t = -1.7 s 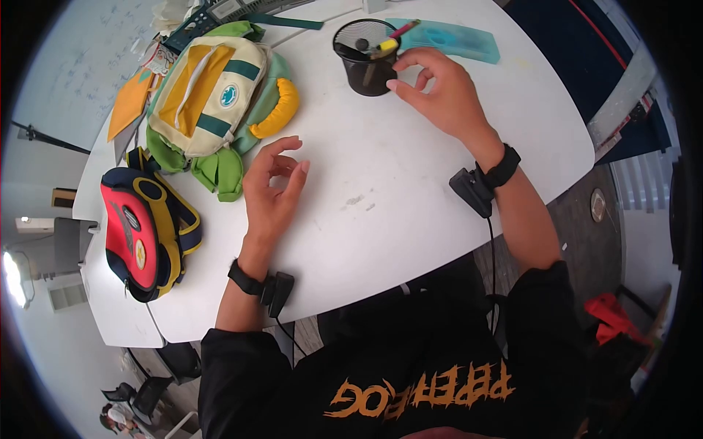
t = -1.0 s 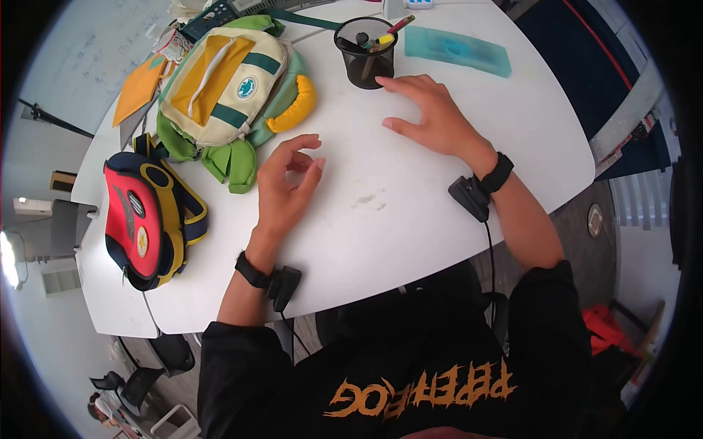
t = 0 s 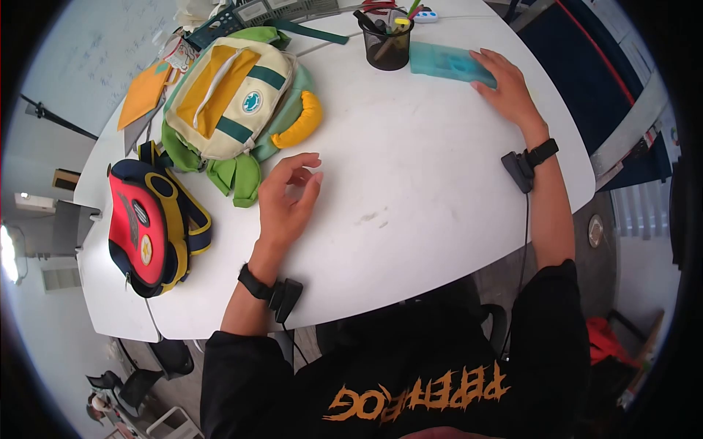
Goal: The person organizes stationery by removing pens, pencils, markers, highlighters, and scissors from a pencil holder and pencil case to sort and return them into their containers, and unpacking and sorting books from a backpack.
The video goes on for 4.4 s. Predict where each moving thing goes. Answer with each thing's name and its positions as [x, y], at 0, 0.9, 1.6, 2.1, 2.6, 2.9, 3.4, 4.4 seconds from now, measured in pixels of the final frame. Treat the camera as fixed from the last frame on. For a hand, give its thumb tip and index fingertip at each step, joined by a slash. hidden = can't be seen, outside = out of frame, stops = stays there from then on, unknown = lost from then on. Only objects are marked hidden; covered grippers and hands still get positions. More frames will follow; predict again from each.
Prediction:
translucent teal pencil case: [453, 64] [371, 159] [381, 162] [375, 158] [375, 161] [377, 160] [372, 161] [353, 143]
blue-handled scissors: hidden [382, 154] [388, 157] [383, 152] [388, 157] [391, 159] [404, 168] [413, 162]
clear pen with tan grip: hidden hidden [398, 167] [396, 158] hidden hidden hidden [366, 132]
left hand: [318, 179]/[316, 159] [343, 200]/[327, 159] [346, 206]/[323, 159] [344, 204]/[322, 161] [345, 203]/[324, 161] [345, 202]/[324, 160] [342, 198]/[324, 158] [328, 185]/[306, 156]
right hand: [479, 81]/[475, 53] [411, 163]/[399, 148] [419, 118]/[415, 112] [398, 155]/[398, 133] [390, 182]/[394, 142] [391, 181]/[394, 146] [398, 174]/[395, 154] [408, 158]/[392, 142]

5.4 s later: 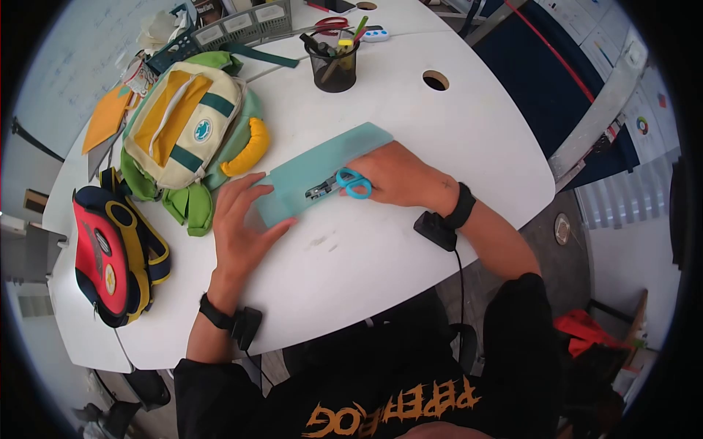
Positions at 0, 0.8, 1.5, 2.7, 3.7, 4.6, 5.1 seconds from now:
translucent teal pencil case: [321, 179] [289, 153] [303, 165] [343, 138] stops
blue-handled scissors: [358, 182] [346, 217] [344, 232] stops
gray gel pen: hidden [310, 202] [322, 193] [328, 191] [361, 133] [340, 150] [340, 150]
clear pen with black grip: hidden [311, 210] [334, 195] [334, 195] [334, 195] [341, 138] [342, 133]
clear pen with tan grip: hidden [314, 216] [331, 205] stops
clear pen with black cap: hidden [313, 233] [333, 216] stops
left hand: [287, 222]/[269, 192] [263, 205]/[238, 178] [277, 210]/[246, 176] [290, 226]/[286, 213] [294, 208]/[290, 186] [295, 154]/[291, 147] [300, 157]/[299, 144]
right hand: [356, 187]/[346, 173] [335, 229]/[314, 196] [350, 168]/[350, 157] [360, 178]/[354, 172] [399, 129]/[398, 125] [373, 139]/[374, 135] [374, 199]/[373, 185]

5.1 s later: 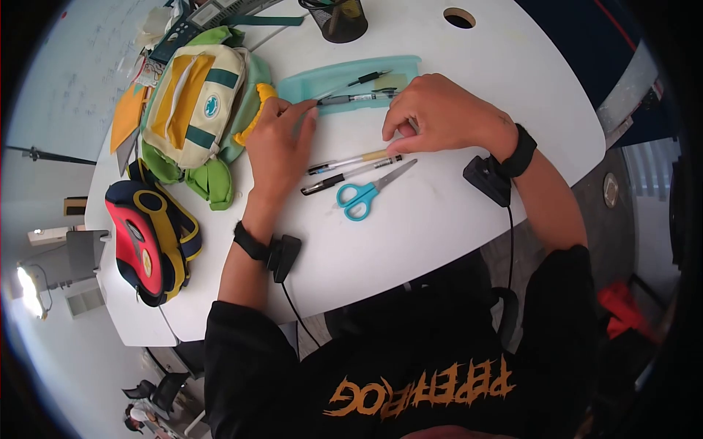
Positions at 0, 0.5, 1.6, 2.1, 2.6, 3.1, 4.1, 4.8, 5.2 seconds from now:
blue-handled scissors: [372, 190] [372, 190] [372, 190] [372, 190] [372, 190] [372, 190] [359, 176] [349, 93] [348, 98]
clear pen with tan grip: [351, 160] [352, 116] [351, 91] [354, 102] stops
clear pen with black cap: [353, 173] [353, 173] [352, 184] [351, 122] [344, 118] stops
left hand: [313, 116]/[309, 102] [307, 116]/[306, 105] [335, 198]/[326, 179] [326, 151]/[321, 140] [302, 136]/[315, 121] [307, 136]/[321, 114] [320, 138]/[311, 107] [304, 134]/[306, 104] [310, 141]/[312, 107]
right hand: [399, 155]/[397, 138] [411, 111]/[409, 107] [401, 87]/[403, 78] [413, 109]/[407, 102] [403, 129]/[414, 125] [402, 209]/[415, 175] [398, 172]/[400, 163] [386, 95]/[389, 85] [388, 66]/[385, 50]

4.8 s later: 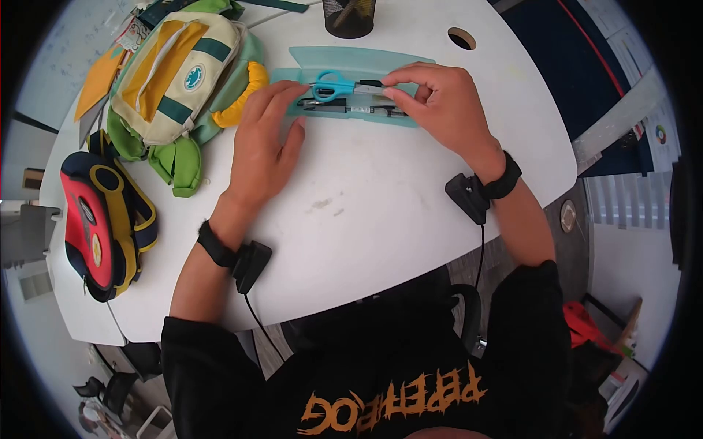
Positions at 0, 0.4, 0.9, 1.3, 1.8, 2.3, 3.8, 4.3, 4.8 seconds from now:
black mesh pencil holder: [349, 15] [349, 15] [349, 15] [349, 15] [349, 15] [349, 15] [349, 15] [349, 15] [339, 2]
translucent teal pencil case: [351, 90] [351, 90] [344, 97] [346, 96] [343, 96] [348, 94] [440, 36] [457, 48] [457, 48]
blue-handled scissors: [350, 88] [350, 93] [350, 93] [350, 93] [349, 93] [350, 92] [451, 40] hidden hidden
left hand: [295, 123]/[305, 90] [300, 131]/[311, 95] [296, 125]/[296, 93] [297, 132]/[306, 103] [298, 133]/[307, 100] [298, 130]/[303, 97] [294, 130]/[294, 95] [292, 130]/[293, 98] [288, 126]/[286, 95]
right hand: [389, 96]/[393, 88] [404, 68]/[404, 51] [391, 113]/[393, 102] [388, 108]/[380, 70] [384, 111]/[382, 64] [387, 114]/[376, 71] [435, 52]/[449, 23] [391, 58]/[407, 20] [333, 17]/outside

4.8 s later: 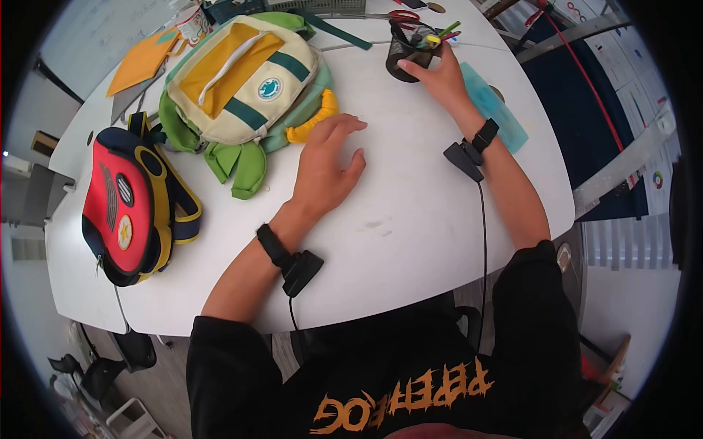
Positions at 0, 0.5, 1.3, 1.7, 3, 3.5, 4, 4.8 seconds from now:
black mesh pencil holder: [410, 54] [427, 68] [407, 111] [449, 99] [413, 104] stops
black marker with white lettering: hidden hidden hidden [390, 142] [411, 160] [413, 160] [476, 89] [457, 118]
plain black marker: hidden hidden hidden [374, 131] [385, 155] [373, 151] stops
lime green pencil: [445, 32] [424, 84] [374, 152] hidden [406, 181] [394, 155] [389, 143] [373, 126]
teal pencil: hidden hidden [377, 150] [399, 136] [420, 164] stops
yellow highlighter: [432, 41] [433, 69] [383, 144] [392, 135] [408, 163] stops
dark pink pencil: [446, 37] [430, 79] [387, 178] [397, 156] [401, 181] stops
left hand: [357, 155]/[363, 128] [362, 148]/[359, 121] [387, 171]/[365, 119] [375, 168]/[372, 125] [367, 178]/[382, 151] [357, 160]/[369, 137] [350, 150]/[362, 131] [352, 135]/[345, 118]
right hand: [399, 64]/[425, 41] [426, 87]/[446, 47] [417, 120]/[385, 102] [453, 106]/[445, 70] [427, 126]/[431, 103] [434, 142]/[430, 135] [503, 83]/[494, 76] [444, 103]/[436, 91]

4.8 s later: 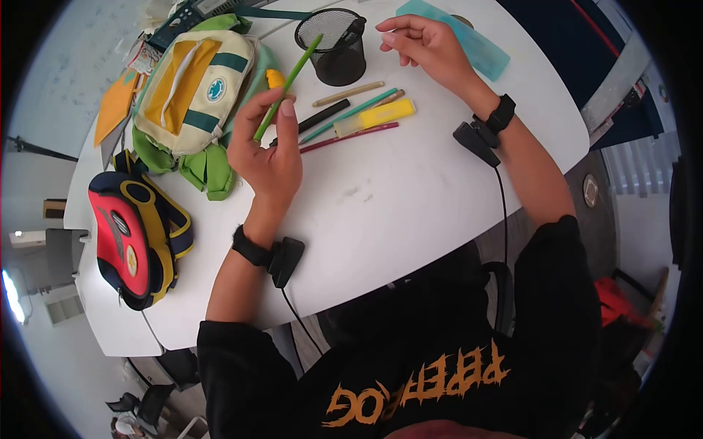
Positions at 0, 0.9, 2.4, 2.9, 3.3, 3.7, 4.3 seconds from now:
plain black marker: [316, 119] [316, 119] [295, 105] [272, 99] [275, 84] [312, 50] [312, 50]
lime green pencil: [288, 87] [280, 48] stops
teal pencil: [349, 114] [349, 114] [349, 114] [349, 114] [351, 114] [360, 107] [367, 117]
left hand: [285, 105]/[273, 91] [305, 113]/[300, 97] [302, 108]/[287, 94] [270, 108]/[242, 97] [269, 101]/[246, 78] [300, 101]/[264, 58] [317, 113]/[279, 63]
right hand: [386, 40]/[377, 32] [383, 85]/[383, 80] [372, 70]/[356, 32] [381, 91]/[381, 78] [380, 95]/[378, 80] [383, 100]/[384, 88] [394, 112]/[391, 100]

